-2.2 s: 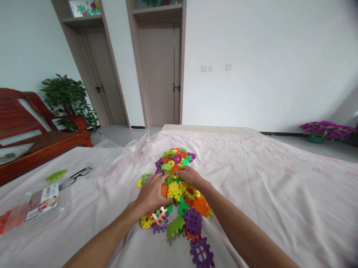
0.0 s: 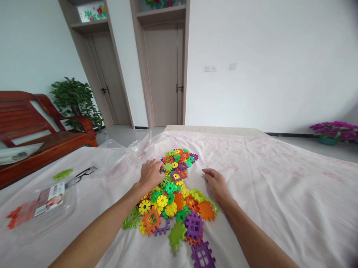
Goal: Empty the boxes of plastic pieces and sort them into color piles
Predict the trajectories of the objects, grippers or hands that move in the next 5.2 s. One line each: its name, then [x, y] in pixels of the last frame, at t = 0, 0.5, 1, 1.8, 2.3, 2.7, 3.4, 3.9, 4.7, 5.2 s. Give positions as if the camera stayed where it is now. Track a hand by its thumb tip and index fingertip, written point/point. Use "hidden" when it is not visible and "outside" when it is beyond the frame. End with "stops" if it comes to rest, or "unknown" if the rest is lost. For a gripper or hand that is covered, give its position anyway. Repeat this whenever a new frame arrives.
pile of colorful plastic building pieces: [172, 197] [177, 197] [177, 195] [162, 205] [153, 205] [148, 198] [148, 198] [156, 196] [160, 192] [170, 192]
left hand: [161, 172]/[163, 169] [195, 157]/[188, 147] [191, 169]/[189, 160] [152, 183]/[153, 178] outside/[222, 237] [173, 212]/[176, 202] [119, 244]/[120, 201] [150, 207]/[160, 184] [139, 179]/[134, 171] [176, 172]/[171, 162]
right hand: [207, 177]/[202, 172] [207, 178]/[201, 174] [207, 179]/[201, 175] [206, 179]/[201, 176] [206, 179]/[200, 177] [206, 179]/[200, 177] [204, 180]/[198, 178] stops

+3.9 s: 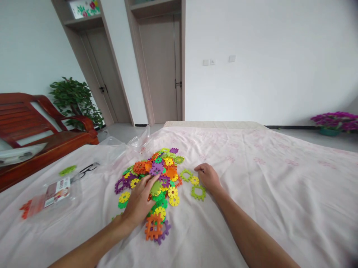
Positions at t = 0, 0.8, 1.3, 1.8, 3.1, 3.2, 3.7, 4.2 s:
pile of colorful plastic building pieces: [156, 186] [160, 184] [169, 183] [168, 184] [175, 183] [176, 183] [176, 184] [183, 172]
left hand: [150, 197]/[158, 176] [140, 172]/[134, 165] [175, 164]/[169, 156] [155, 162]/[153, 158] [168, 167]/[168, 159] [168, 164]/[170, 155] [136, 260]/[142, 201] [186, 194]/[179, 167]

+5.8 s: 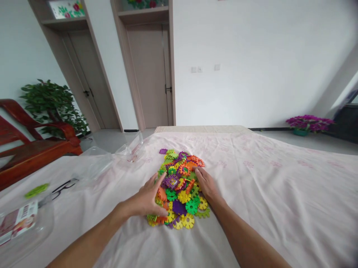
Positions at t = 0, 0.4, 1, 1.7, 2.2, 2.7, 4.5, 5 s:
pile of colorful plastic building pieces: [178, 186] [179, 185] [179, 178] [177, 177] [175, 187] [174, 189] [169, 195] [171, 201]
left hand: [167, 216]/[165, 174] [175, 210]/[170, 179] [177, 173]/[174, 159] [166, 165]/[163, 158] [158, 165]/[164, 163] [171, 149]/[167, 147] [151, 172]/[154, 168] [163, 163]/[168, 162]
right hand: [196, 170]/[192, 169] [189, 202]/[185, 172] [183, 171]/[183, 166] [186, 160]/[184, 159] [196, 163]/[190, 165] [196, 166]/[192, 166] [188, 171]/[182, 175] [199, 165]/[192, 168]

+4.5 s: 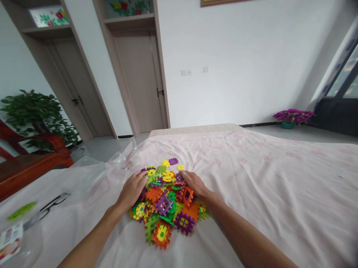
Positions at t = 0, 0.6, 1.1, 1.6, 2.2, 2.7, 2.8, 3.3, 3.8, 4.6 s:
pile of colorful plastic building pieces: [166, 199] [169, 206] [170, 206] [173, 205] [168, 208] [168, 212] [171, 212] [169, 214] stops
left hand: [147, 179]/[149, 173] [157, 167]/[163, 166] [171, 175]/[172, 173] unknown
right hand: [183, 173]/[178, 177] [194, 166]/[188, 170] [193, 169]/[188, 173] [196, 167]/[192, 166] [185, 176]/[182, 170] [182, 178]/[178, 176] [184, 177]/[180, 172] [184, 178]/[180, 176] [182, 177]/[180, 178] [181, 179]/[178, 179]

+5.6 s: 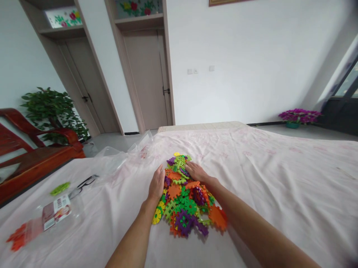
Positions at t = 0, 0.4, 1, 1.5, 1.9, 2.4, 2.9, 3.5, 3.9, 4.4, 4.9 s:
pile of colorful plastic building pieces: [182, 197] [180, 197] [181, 198] [181, 198] [181, 198] [181, 198] [180, 197] [176, 195] [169, 194] [170, 196] [169, 198]
left hand: [163, 171]/[163, 165] [155, 169]/[159, 165] [164, 174]/[167, 171] [163, 173]/[167, 171] [163, 173]/[167, 171] [164, 173]/[168, 171] [163, 171]/[166, 166] [164, 168]/[166, 163] [143, 163]/[146, 158] [154, 174]/[156, 169] [159, 173]/[159, 165]

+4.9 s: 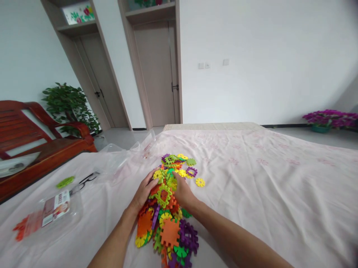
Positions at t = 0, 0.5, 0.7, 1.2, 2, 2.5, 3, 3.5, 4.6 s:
pile of colorful plastic building pieces: [167, 207] [160, 209] [159, 207] [160, 207] [158, 212] [155, 210] [152, 208] [151, 206] [159, 194]
left hand: [157, 179]/[159, 169] [135, 170]/[143, 166] [137, 172]/[142, 168] [154, 178]/[153, 169] [143, 172]/[145, 169] [146, 176]/[146, 173] [146, 177]/[147, 176] [138, 175]/[142, 173] [141, 176]/[145, 172]
right hand: [167, 192]/[171, 171] [147, 188]/[148, 168] [170, 186]/[170, 164] [174, 195]/[171, 169] [154, 183]/[152, 168] outside/[159, 218] [163, 211]/[159, 192] [152, 190]/[152, 172] [174, 153]/[174, 153]

